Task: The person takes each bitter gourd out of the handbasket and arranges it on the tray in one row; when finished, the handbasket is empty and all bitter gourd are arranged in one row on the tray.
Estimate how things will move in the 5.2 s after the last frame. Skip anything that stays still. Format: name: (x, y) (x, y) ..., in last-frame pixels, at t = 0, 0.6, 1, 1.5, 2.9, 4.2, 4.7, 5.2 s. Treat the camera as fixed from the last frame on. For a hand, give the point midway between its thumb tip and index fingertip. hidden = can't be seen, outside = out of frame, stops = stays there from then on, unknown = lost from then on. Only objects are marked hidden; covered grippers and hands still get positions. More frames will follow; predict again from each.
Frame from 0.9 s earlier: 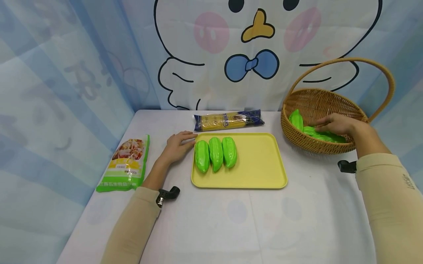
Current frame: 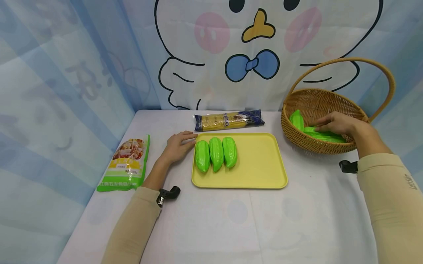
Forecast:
green bitter gourd: (321, 133) (321, 129) (319, 120) (306, 114) (269, 123) (246, 149) (244, 152) (243, 152)
right hand: (313, 127) (312, 121) (310, 111) (299, 105) (267, 115) (245, 145) (243, 146) (243, 147)

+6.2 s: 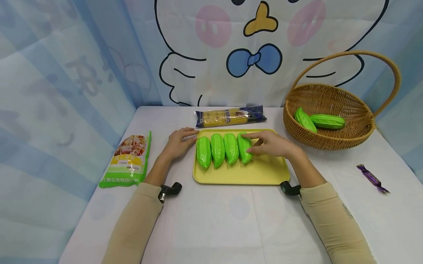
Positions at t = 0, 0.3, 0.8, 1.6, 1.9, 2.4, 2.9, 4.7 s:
right hand: (245, 144) (244, 144) (250, 135) (289, 103) (298, 100) (309, 96) (320, 101) (322, 120)

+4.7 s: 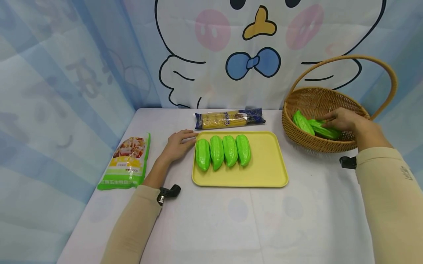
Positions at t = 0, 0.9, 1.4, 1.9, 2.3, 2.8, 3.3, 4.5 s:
green bitter gourd: (324, 129) (321, 120) (321, 108) (299, 108) (283, 116) (271, 126) (266, 132) (258, 148)
right hand: (320, 122) (316, 113) (315, 100) (300, 103) (283, 112) (269, 121) (262, 128) (256, 143)

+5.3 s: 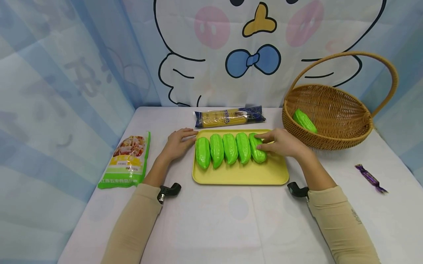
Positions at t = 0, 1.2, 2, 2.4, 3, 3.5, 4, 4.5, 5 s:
green bitter gourd: (305, 122) (305, 122) (305, 122) (305, 122) (306, 124) (306, 125) (307, 120) (307, 117) (310, 108)
right hand: (256, 142) (292, 102) (305, 94) (306, 99) (302, 112) (302, 116) (302, 111) (302, 108) (304, 101)

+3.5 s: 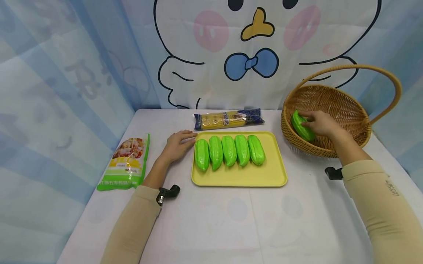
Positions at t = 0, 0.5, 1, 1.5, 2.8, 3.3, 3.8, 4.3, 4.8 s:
green bitter gourd: (303, 127) (304, 122) (304, 118) (307, 110) (286, 122) (277, 134) (272, 145) (271, 146) (271, 148)
right hand: (300, 118) (300, 113) (299, 110) (302, 103) (283, 115) (271, 127) (265, 138) stops

